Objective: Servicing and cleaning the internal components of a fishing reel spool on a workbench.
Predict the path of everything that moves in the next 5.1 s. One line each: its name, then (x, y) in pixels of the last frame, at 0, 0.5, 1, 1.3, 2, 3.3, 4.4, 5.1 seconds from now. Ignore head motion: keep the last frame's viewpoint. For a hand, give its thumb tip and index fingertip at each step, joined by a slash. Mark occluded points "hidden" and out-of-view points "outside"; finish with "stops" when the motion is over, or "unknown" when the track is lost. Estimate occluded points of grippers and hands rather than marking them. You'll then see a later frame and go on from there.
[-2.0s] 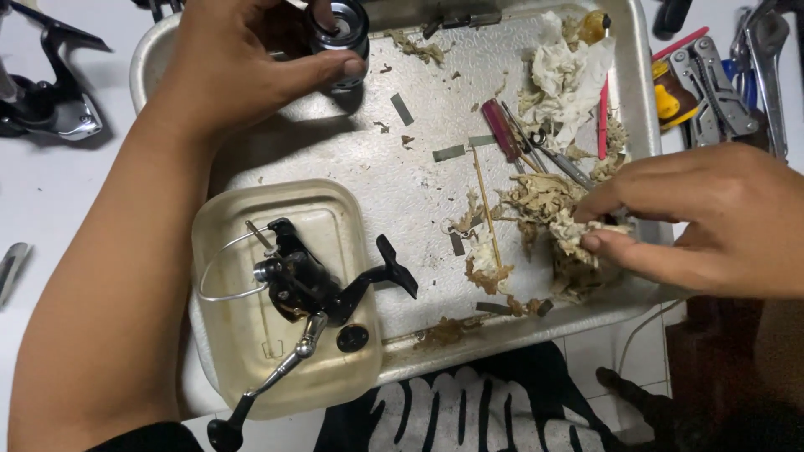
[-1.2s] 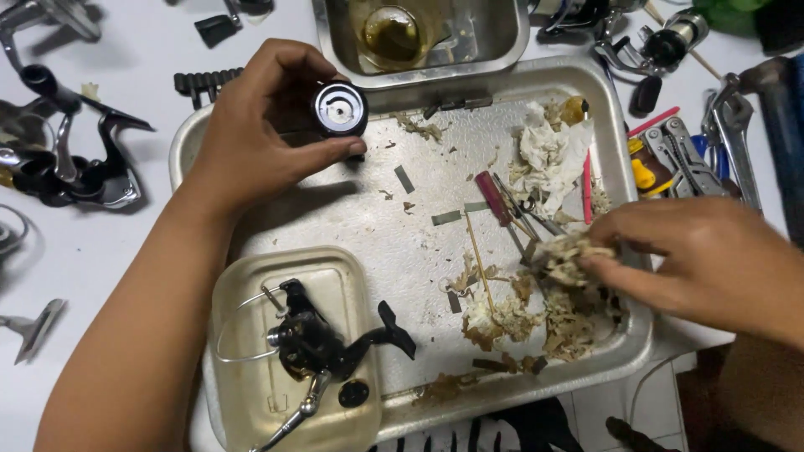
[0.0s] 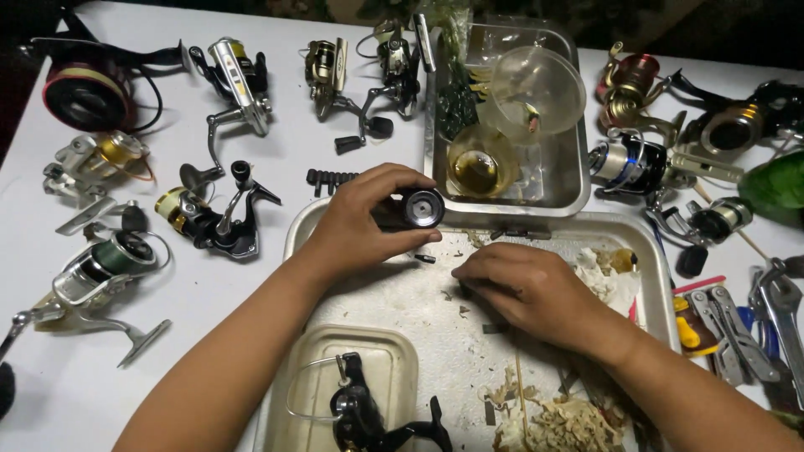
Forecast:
dark metal reel spool: (422, 208) (380, 164) (367, 171) (372, 204) (346, 195) (343, 184) (401, 172) (398, 149)
small oil-stained plastic cup: (480, 163) (480, 163) (480, 163) (480, 163) (480, 163) (480, 163) (484, 105) (471, 150)
left hand: (436, 236)/(434, 186) (394, 176)/(370, 136) (374, 177)/(346, 144) (379, 210)/(351, 171) (349, 199)/(318, 158) (355, 199)/(308, 153) (421, 203)/(382, 133) (422, 173)/(379, 115)
right hand: (474, 289)/(455, 279) (459, 307)/(445, 298) (537, 230)/(550, 180) (551, 258)/(558, 212) (417, 269)/(444, 248) (500, 230)/(518, 204) (527, 146)/(521, 137) (515, 185)/(506, 173)

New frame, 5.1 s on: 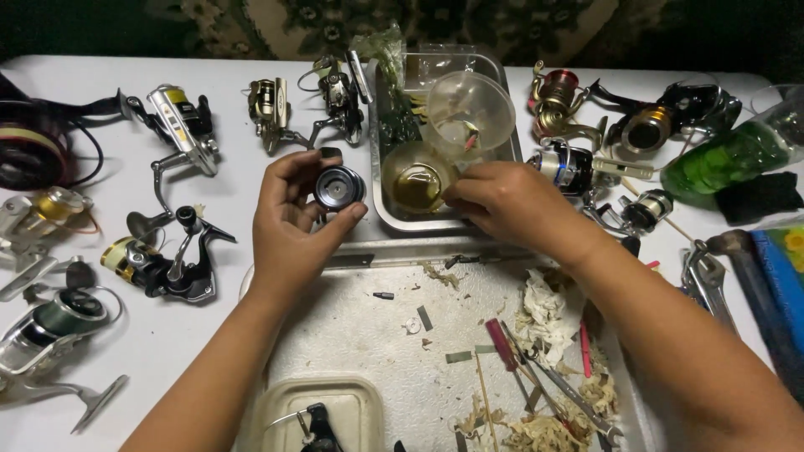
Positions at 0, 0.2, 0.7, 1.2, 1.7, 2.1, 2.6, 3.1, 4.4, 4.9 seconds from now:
dark metal reel spool: (338, 190) (351, 203) (348, 214) (347, 214) (351, 216) (352, 217) (343, 209) (337, 207) hidden (350, 216)
clump of brown stained tissue: (540, 438) (540, 438) (540, 438) (540, 438) (540, 438) (540, 438) (540, 438) (540, 438) (581, 392) (548, 392)
left hand: (364, 211)/(316, 158) (376, 232)/(333, 175) (372, 240)/(339, 186) (368, 238)/(337, 183) (369, 238)/(355, 190) (368, 237)/(352, 196) (357, 230)/(335, 182) (360, 220)/(337, 178) unknown
right hand: (463, 209)/(452, 199) (466, 216)/(451, 205) (491, 157)/(489, 143) (496, 165)/(495, 162) (566, 128)/(573, 101) (612, 372)/(600, 345) (574, 397)/(569, 372) (572, 397)/(569, 375) (610, 416)/(617, 409) (560, 423)/(562, 404)

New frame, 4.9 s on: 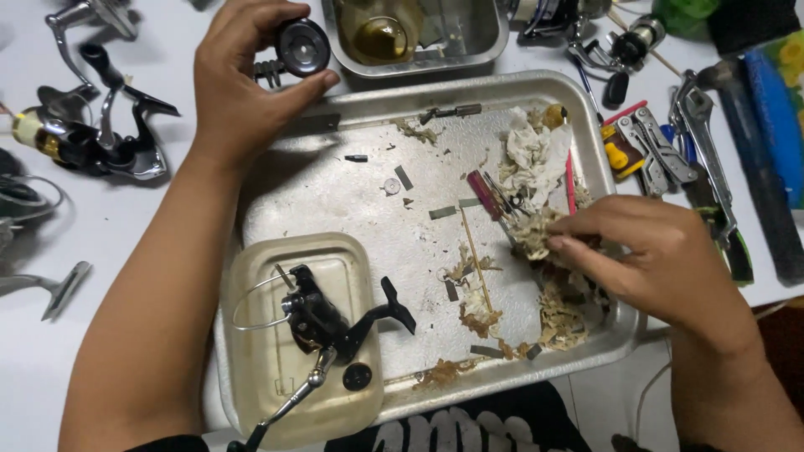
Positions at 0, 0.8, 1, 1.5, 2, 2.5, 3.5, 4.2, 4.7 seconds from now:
dark metal reel spool: (301, 48) (314, 63) (323, 68) (304, 49) (305, 54) (303, 53) (296, 48) stops
clump of brown stained tissue: (538, 234) (524, 270) stops
left hand: (336, 69)/(305, 13) (350, 89)/(322, 30) (356, 94)/(330, 38) (345, 76)/(311, 15) (340, 86)/(314, 22) (337, 79)/(310, 22) (330, 74)/(301, 14) stops
right hand: (551, 247)/(553, 229) (453, 114)/(443, 93) (404, 142)/(398, 132) outside (445, 4)/outside (457, 5)/outside (420, 54)/(431, 46) (421, 45)/(427, 42) (407, 21)/(407, 14)

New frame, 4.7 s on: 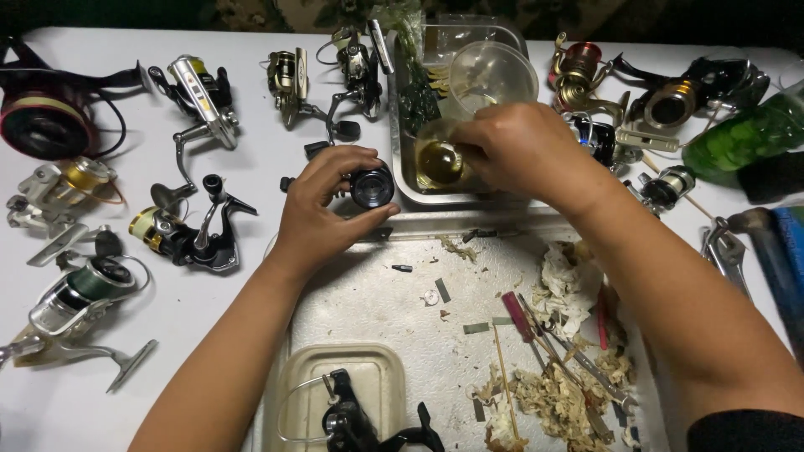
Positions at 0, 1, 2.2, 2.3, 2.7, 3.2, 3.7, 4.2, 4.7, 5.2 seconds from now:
dark metal reel spool: (372, 187) (369, 191) (399, 264) (397, 268) (388, 270) (366, 287) stops
small red-handled brush: (492, 112) (492, 112) hidden hidden hidden hidden hidden hidden (486, 115) (511, 89)
tiny round metal reel part: hidden hidden (450, 133) (451, 132) (458, 127) (456, 132) (460, 115) (455, 110) (449, 110) (446, 107)
left hand: (397, 208)/(380, 167) (393, 208)/(378, 167) (403, 297)/(418, 244) (399, 302)/(415, 250) (391, 304)/(404, 249) (371, 321)/(380, 271) (438, 123)/(438, 113) (451, 119)/(454, 106) (445, 119)/(450, 99) (441, 114)/(448, 96)
right hand: (464, 162)/(464, 155) (446, 156)/(454, 162) (446, 131)/(460, 129) (450, 130)/(462, 129) (465, 121)/(469, 121) (460, 120)/(462, 126) (468, 105)/(466, 117) (484, 100)/(483, 95) (498, 130)/(487, 112) (503, 95)/(507, 85)

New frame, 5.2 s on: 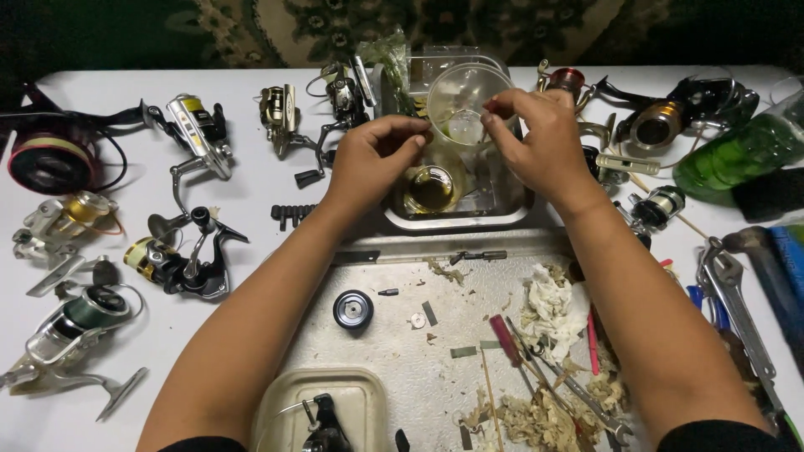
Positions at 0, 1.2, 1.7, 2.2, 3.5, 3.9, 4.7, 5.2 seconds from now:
small red-handled brush: (487, 116) (485, 127) (480, 134) (475, 134) (509, 104) (489, 106) (520, 122) (492, 138)
tiny round metal reel part: (427, 134) (430, 145) (432, 150) (431, 152) (436, 151) (446, 167) (440, 155) (438, 156)
left hand: (422, 141)/(428, 124) (430, 158)/(428, 131) (431, 162)/(431, 132) (433, 165)/(433, 132) (435, 168)/(437, 137) (437, 174)/(454, 161) (441, 167)/(441, 143) (437, 166)/(439, 138)
right hand: (483, 121)/(486, 111) (479, 129)/(484, 122) (471, 137)/(478, 128) (471, 136)/(479, 128) (498, 105)/(506, 105) (481, 116)/(487, 118) (519, 116)/(512, 117) (466, 147)/(477, 142)

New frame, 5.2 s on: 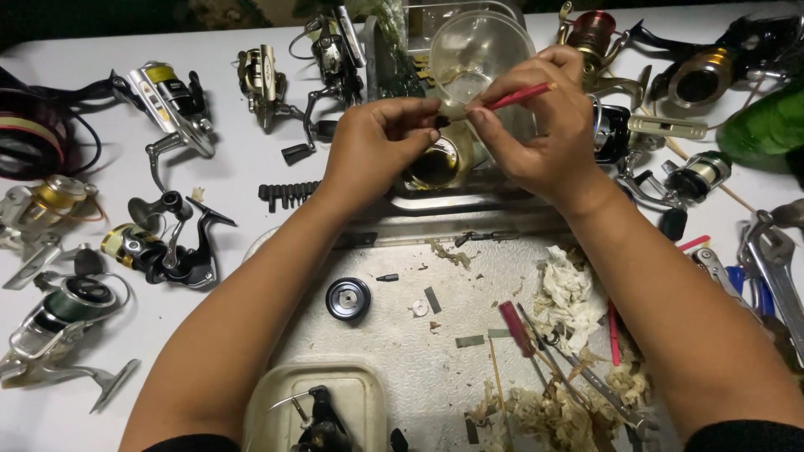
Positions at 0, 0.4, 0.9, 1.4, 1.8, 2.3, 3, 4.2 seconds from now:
right hand: (469, 113)/(482, 106) (469, 109)/(479, 101) (464, 105)/(478, 100) (464, 111)/(476, 96) (474, 104)/(484, 95) (463, 106)/(479, 98) (467, 108)/(476, 103) (459, 116)/(464, 110)

